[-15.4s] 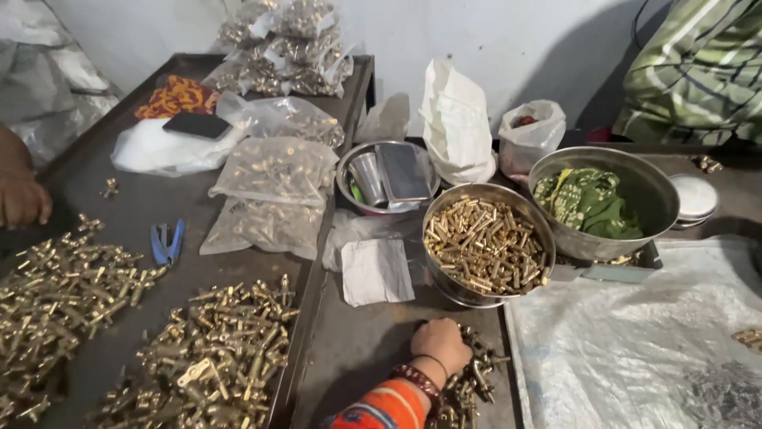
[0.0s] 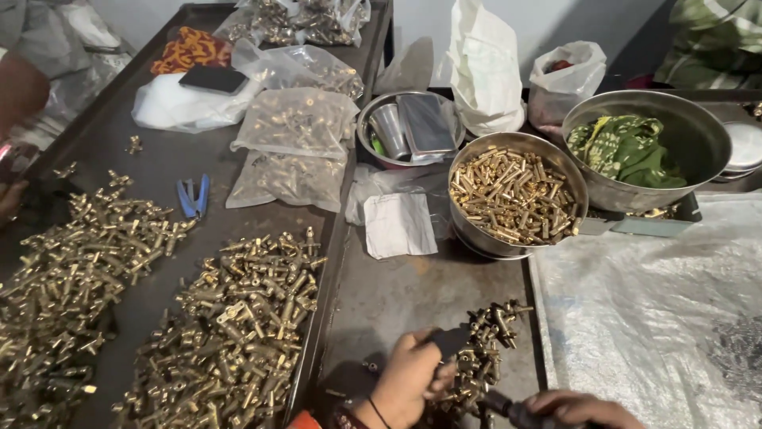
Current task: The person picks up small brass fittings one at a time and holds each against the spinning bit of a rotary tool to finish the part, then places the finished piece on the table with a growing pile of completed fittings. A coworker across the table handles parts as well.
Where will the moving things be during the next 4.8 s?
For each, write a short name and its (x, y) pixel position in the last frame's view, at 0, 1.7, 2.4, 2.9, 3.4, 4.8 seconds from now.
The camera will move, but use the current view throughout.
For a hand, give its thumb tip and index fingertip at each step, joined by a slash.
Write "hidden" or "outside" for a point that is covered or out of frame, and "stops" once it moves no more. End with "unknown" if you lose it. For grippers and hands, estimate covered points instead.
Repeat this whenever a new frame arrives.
dark grey rotary tool: (538, 419) (565, 411) hidden hidden outside (574, 413)
small brass fitting: hidden hidden hidden hidden (421, 366) (437, 388)
left hand: (451, 342)/(452, 349) (407, 335)/(417, 340) (275, 307)/(258, 281) (284, 305)/(269, 252) (409, 385)/(421, 366) (423, 344)/(447, 357)
right hand: (599, 428)/(571, 407) (623, 409)/(577, 387) unknown

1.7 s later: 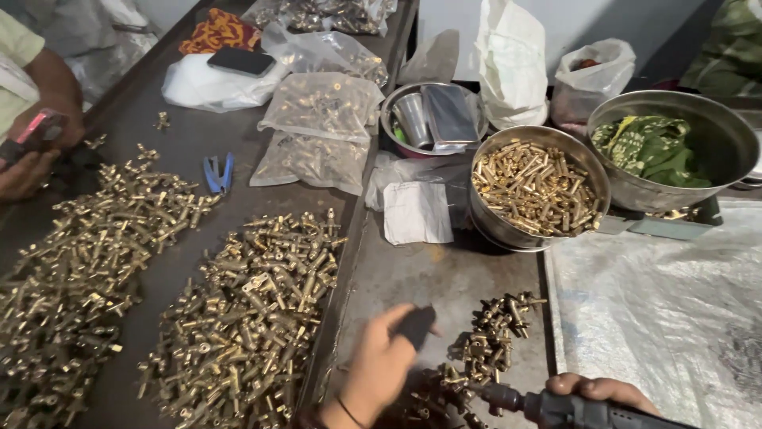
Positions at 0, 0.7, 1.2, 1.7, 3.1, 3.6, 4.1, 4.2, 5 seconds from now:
dark grey rotary tool: (577, 411) hidden hidden outside (586, 414) (578, 424) outside outside (581, 428)
small brass fitting: hidden hidden hidden (433, 358) (451, 376) (449, 380) hidden hidden hidden
left hand: (424, 323)/(434, 329) (298, 286)/(283, 260) (305, 286)/(293, 234) (420, 375)/(433, 358) (439, 334)/(462, 347) (444, 346)/(462, 352) (451, 360)/(453, 341) (470, 379)/(461, 350) (446, 324)/(452, 324)

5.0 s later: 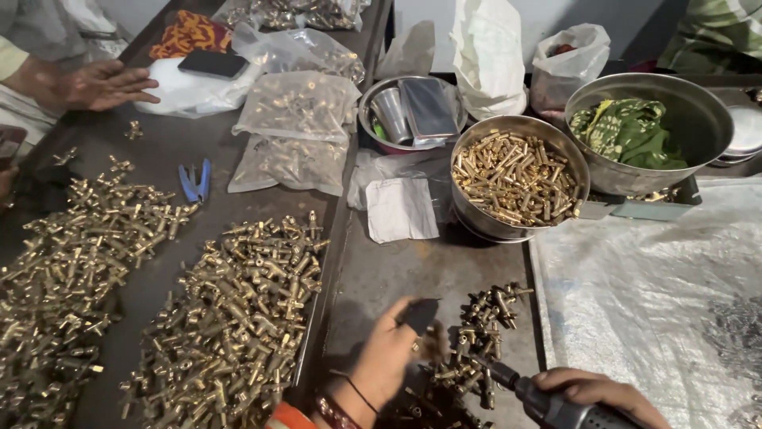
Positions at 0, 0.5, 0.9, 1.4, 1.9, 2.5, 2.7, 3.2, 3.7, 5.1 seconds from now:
dark grey rotary tool: (568, 410) (568, 409) (588, 397) (589, 395) (605, 402) (573, 422) (577, 418) (553, 419) (583, 406) (574, 415)
small brass fitting: (423, 342) (446, 363) (445, 366) (451, 370) hidden hidden hidden hidden hidden hidden
small brass fitting: hidden hidden hidden hidden hidden hidden (424, 325) (444, 368) (440, 364) hidden
left hand: (430, 318)/(436, 317) (448, 327)/(463, 359) (437, 319)/(465, 347) (435, 329)/(461, 336) (333, 317)/(338, 293) (433, 366)/(443, 349) (445, 337)/(448, 334) (447, 335)/(460, 363) (432, 320)/(459, 342) (387, 341)/(394, 321)
right hand: (591, 416)/(575, 393) (607, 409)/(582, 388) (582, 409)/(575, 366) (575, 409)/(569, 365) (584, 417)/(601, 375) (606, 423)/(578, 398) (612, 421)/(582, 395) (585, 416)/(560, 398) (602, 409)/(575, 375) (590, 423)/(563, 389)

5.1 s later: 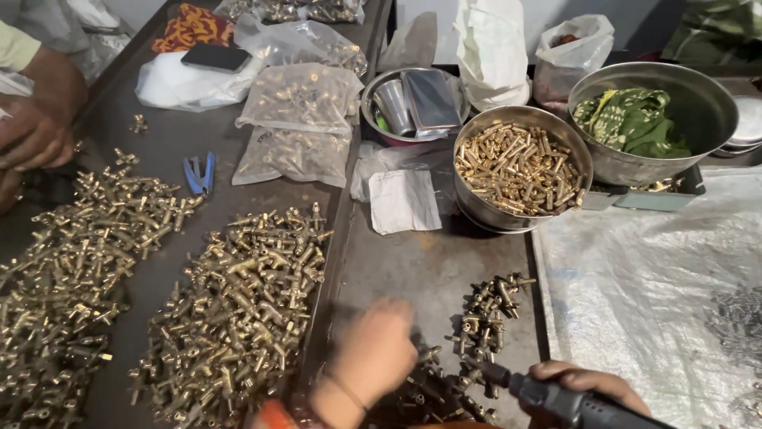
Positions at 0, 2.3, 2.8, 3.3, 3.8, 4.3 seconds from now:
dark grey rotary tool: (580, 408) hidden hidden (536, 412) (550, 409) (585, 403)
small brass fitting: hidden hidden hidden (445, 343) (449, 365) (448, 365)
left hand: (393, 335)/(400, 315) (371, 317)/(367, 316) (458, 345)/(463, 345) (437, 326)/(445, 326) (447, 330)/(459, 358) (445, 322)/(465, 346)

